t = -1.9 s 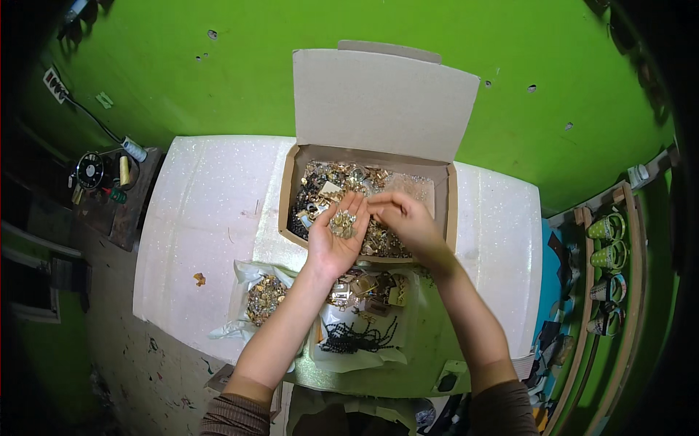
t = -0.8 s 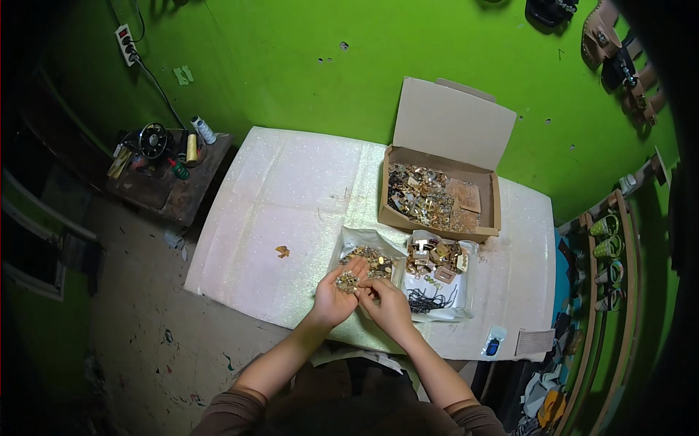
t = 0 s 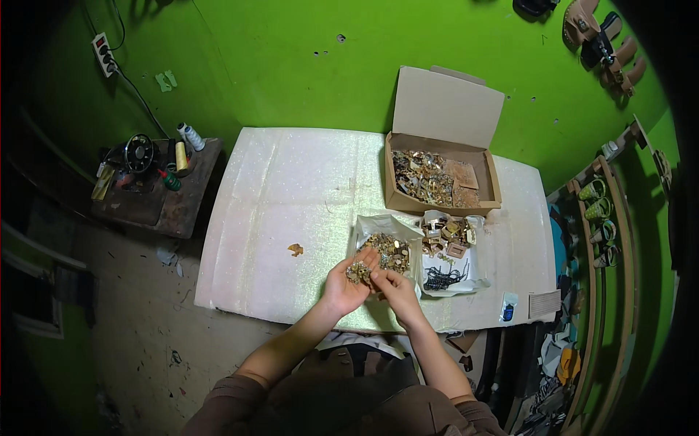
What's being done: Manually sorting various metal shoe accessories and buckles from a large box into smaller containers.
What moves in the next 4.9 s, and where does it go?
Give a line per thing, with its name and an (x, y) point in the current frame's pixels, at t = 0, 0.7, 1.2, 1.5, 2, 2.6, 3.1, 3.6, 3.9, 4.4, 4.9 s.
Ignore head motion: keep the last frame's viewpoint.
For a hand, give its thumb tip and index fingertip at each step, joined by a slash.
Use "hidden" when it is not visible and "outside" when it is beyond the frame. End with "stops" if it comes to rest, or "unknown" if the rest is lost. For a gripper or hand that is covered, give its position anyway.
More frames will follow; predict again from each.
handful of small gold and silver fittings: (357, 272) (380, 272) (398, 276) (393, 279) (370, 278) (364, 271) (354, 265) (354, 263) (344, 263) (382, 267) (381, 271)
left hand: (353, 258)/(369, 248) (375, 258)/(388, 248) (392, 263)/(403, 250) (386, 266)/(393, 251) (362, 266)/(368, 249) (363, 257)/(378, 243) (352, 251)/(368, 238) (354, 248)/(372, 237) (340, 247)/(356, 235) (376, 251)/(390, 238) (374, 260)/(383, 244)
right hand: (374, 276)/(371, 281) (400, 274)/(402, 273) (418, 271)/(415, 277) (427, 274)/(422, 279) (415, 263)/(406, 258) (381, 279)/(382, 267) (370, 274)/(371, 268) (372, 267)/(373, 258) (397, 250)/(400, 243) (394, 278)/(397, 273) (404, 270)/(403, 267)

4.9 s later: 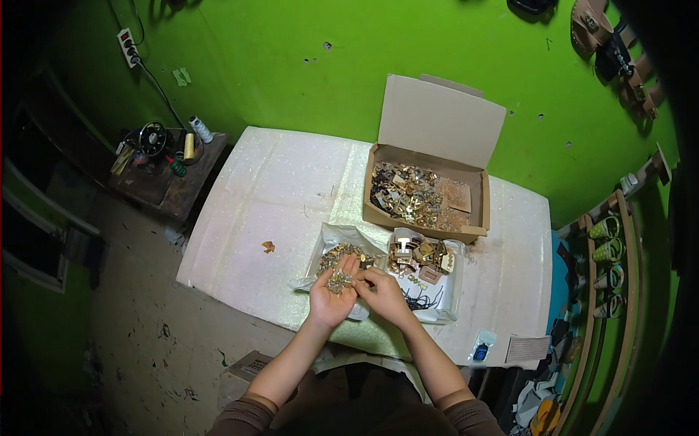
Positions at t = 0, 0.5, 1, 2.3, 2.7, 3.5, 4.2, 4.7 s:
handful of small gold and silver fittings: (339, 281) (339, 286) (331, 284) (318, 274) stops
small shiny gold stud: hidden hidden (342, 284) (328, 276) (343, 261) hidden hidden hidden
left hand: (332, 269)/(347, 254) (332, 274)/(348, 258) (326, 271)/(345, 258) (317, 258)/(337, 249) (314, 259)/(333, 249) (317, 260)/(332, 258) (318, 257)/(338, 251) (318, 260)/(339, 254)
right hand: (358, 284)/(359, 281) (358, 288)/(362, 283) (348, 290)/(350, 281) (330, 281)/(331, 273) (345, 270)/(345, 261) (316, 276)/(320, 268) (318, 278)/(319, 268) (313, 283)/(316, 278)

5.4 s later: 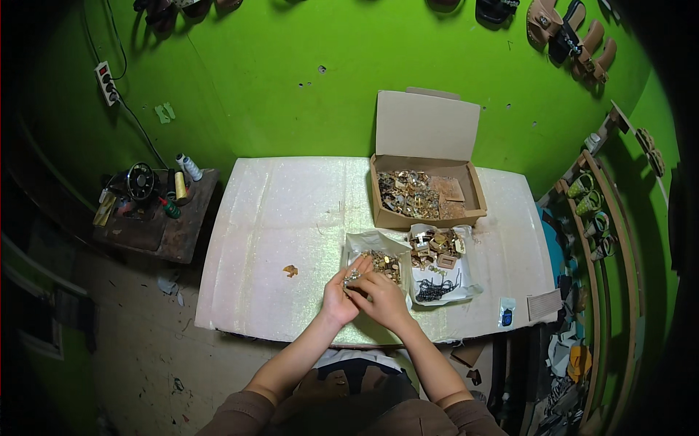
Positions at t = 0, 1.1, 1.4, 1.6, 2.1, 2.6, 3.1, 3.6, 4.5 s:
handful of small gold and silver fittings: (351, 280) (363, 267) hidden hidden hidden hidden hidden hidden hidden
left hand: (345, 267)/(363, 257) (354, 254)/(368, 253) (362, 249)/(369, 250) (373, 251)/(367, 246) (379, 263)/(364, 253) (409, 231)/(400, 220) (417, 198)/(410, 193) (423, 190)/(418, 186) (419, 192)/(416, 189)
right hand: (357, 291)/(357, 284) (401, 272)/(397, 268) (414, 272)/(408, 269) (427, 276)/(420, 272) (438, 278)/(432, 276) (453, 260)/(447, 257) (445, 198)/(439, 190) (430, 212)/(414, 180) (430, 215)/(418, 187)

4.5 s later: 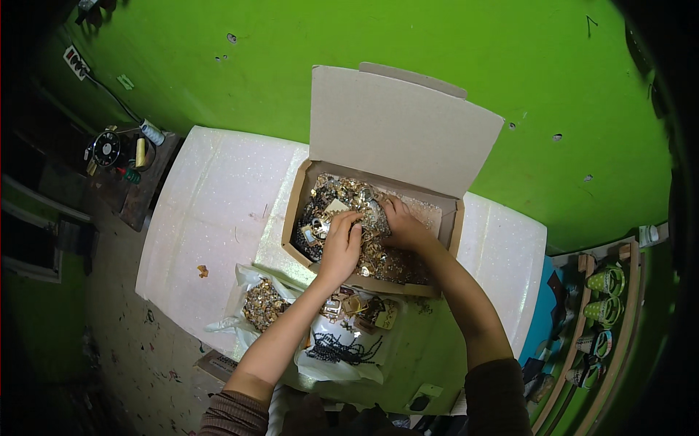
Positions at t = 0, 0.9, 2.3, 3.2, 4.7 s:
left hand: (357, 226)/(359, 217) (352, 218)/(359, 212) (337, 216)/(353, 209) (349, 218)/(363, 210) (345, 223)/(360, 216)
right hand: (386, 245)/(382, 202) (388, 215)/(393, 205) (390, 230)/(389, 217) (402, 235)/(402, 226) (398, 255)/(393, 249)

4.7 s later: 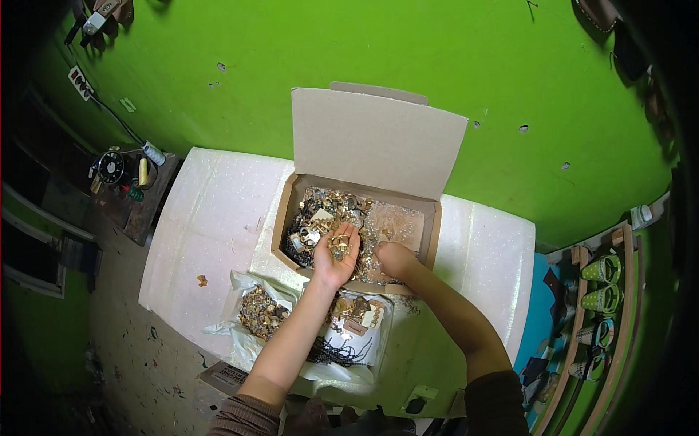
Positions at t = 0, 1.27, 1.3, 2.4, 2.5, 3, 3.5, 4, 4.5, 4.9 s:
handful of mixed metal shoe ornaments: (339, 246) (336, 246) (337, 246) (337, 252) (336, 252) (335, 250) (333, 255) (289, 312) (259, 320) (250, 318)
left hand: (331, 231)/(345, 224) (331, 230)/(343, 221) (331, 230)/(344, 221) (331, 237)/(344, 231) (332, 237)/(343, 229) (330, 236)/(341, 227) (329, 235)/(342, 227) (286, 292)/(296, 292) (258, 298)/(269, 295) (249, 300)/(260, 296)
right hand: (386, 261)/(381, 255) (395, 247)/(385, 235) (395, 246)/(386, 235) (367, 239)/(362, 233) (378, 247)/(372, 239) (381, 263)/(375, 260) (347, 253)/(341, 244) (295, 311)/(296, 304) (260, 319)/(263, 312) (255, 327)/(260, 318)

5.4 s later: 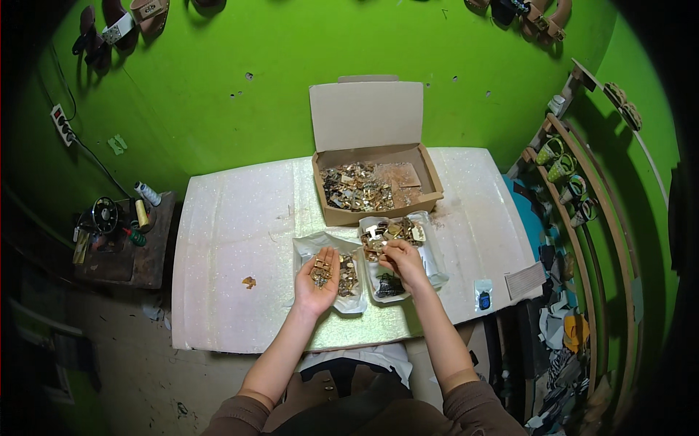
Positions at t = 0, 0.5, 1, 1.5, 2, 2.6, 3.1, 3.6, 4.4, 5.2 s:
handful of mixed metal shoe ornaments: (320, 274) (351, 272) (351, 281) (330, 289) (333, 286) (366, 278) (382, 285) (380, 285) (321, 285) (308, 280)
narrow gold bar buckle: (321, 266) (352, 263) (351, 273) (348, 268) (345, 263) (423, 228) (413, 223) hidden hidden hidden
left hand: (315, 258)/(324, 249) (344, 257)/(352, 247) (343, 265)/(350, 253) (325, 271)/(336, 266) (328, 267)/(343, 258) (362, 261)/(375, 248) (375, 268)/(385, 252) (369, 270)/(379, 253) (311, 267)/(322, 250) (302, 262)/(320, 250)
right hand: (384, 247)/(383, 246) (394, 227)/(393, 222) (375, 247)/(375, 243) (339, 275)/(337, 270) (351, 262)/(348, 254) (425, 227)/(423, 223) (422, 223)/(416, 219) (407, 267)/(401, 261) (360, 261)/(355, 256) (309, 285)/(309, 267)

